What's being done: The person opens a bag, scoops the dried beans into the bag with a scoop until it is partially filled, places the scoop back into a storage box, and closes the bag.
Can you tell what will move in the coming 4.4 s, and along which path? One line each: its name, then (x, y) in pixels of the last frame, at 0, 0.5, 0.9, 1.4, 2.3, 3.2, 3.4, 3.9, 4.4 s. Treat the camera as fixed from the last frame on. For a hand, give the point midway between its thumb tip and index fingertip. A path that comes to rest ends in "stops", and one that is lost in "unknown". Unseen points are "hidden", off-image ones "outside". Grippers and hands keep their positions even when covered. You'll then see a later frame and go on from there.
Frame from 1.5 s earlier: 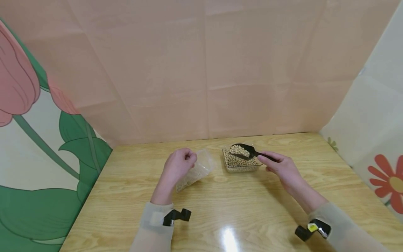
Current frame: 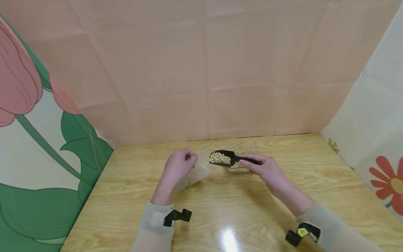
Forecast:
black plastic scoop: (230, 159) (224, 160) (224, 161) (224, 160) (225, 159) (249, 153) (253, 152) (258, 152) (259, 152)
right hand: (247, 159) (241, 159) (239, 160) (237, 161) (239, 160) (266, 153) (270, 152) stops

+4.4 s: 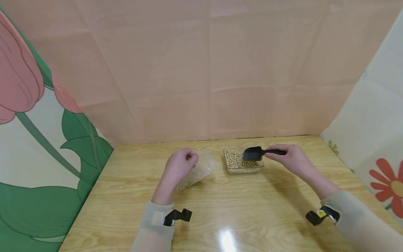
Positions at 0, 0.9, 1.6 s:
black plastic scoop: (259, 153) (256, 156) (252, 159)
right hand: (272, 152) (267, 154) (263, 157)

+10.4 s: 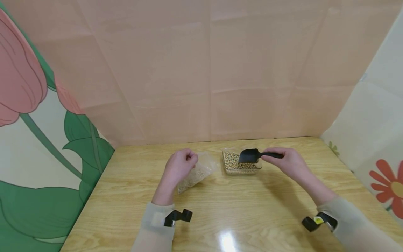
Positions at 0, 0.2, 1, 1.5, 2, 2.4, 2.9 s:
black plastic scoop: (256, 155) (257, 156) (253, 159) (250, 161) (248, 162) stops
right hand: (269, 155) (270, 155) (264, 158) (262, 159) (260, 161) stops

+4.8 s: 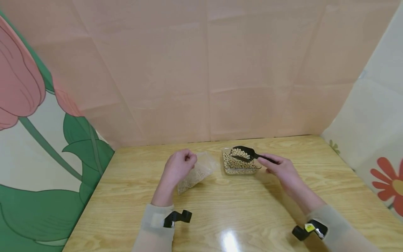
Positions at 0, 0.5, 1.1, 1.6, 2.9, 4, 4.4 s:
black plastic scoop: (250, 155) (248, 153) (238, 155) (227, 158) (219, 160) (232, 157) (246, 154)
right hand: (267, 156) (265, 156) (254, 157) (244, 158) (232, 161) (247, 158) (260, 155)

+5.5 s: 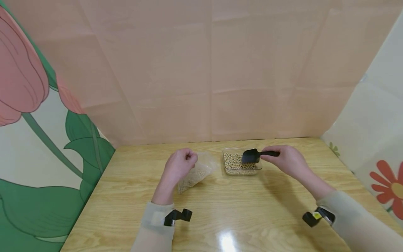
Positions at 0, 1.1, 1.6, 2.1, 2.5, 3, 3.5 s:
black plastic scoop: (256, 155) (249, 159) (246, 161) stops
right hand: (269, 154) (261, 158) (259, 159) (256, 160) (255, 160) (257, 159) (259, 159)

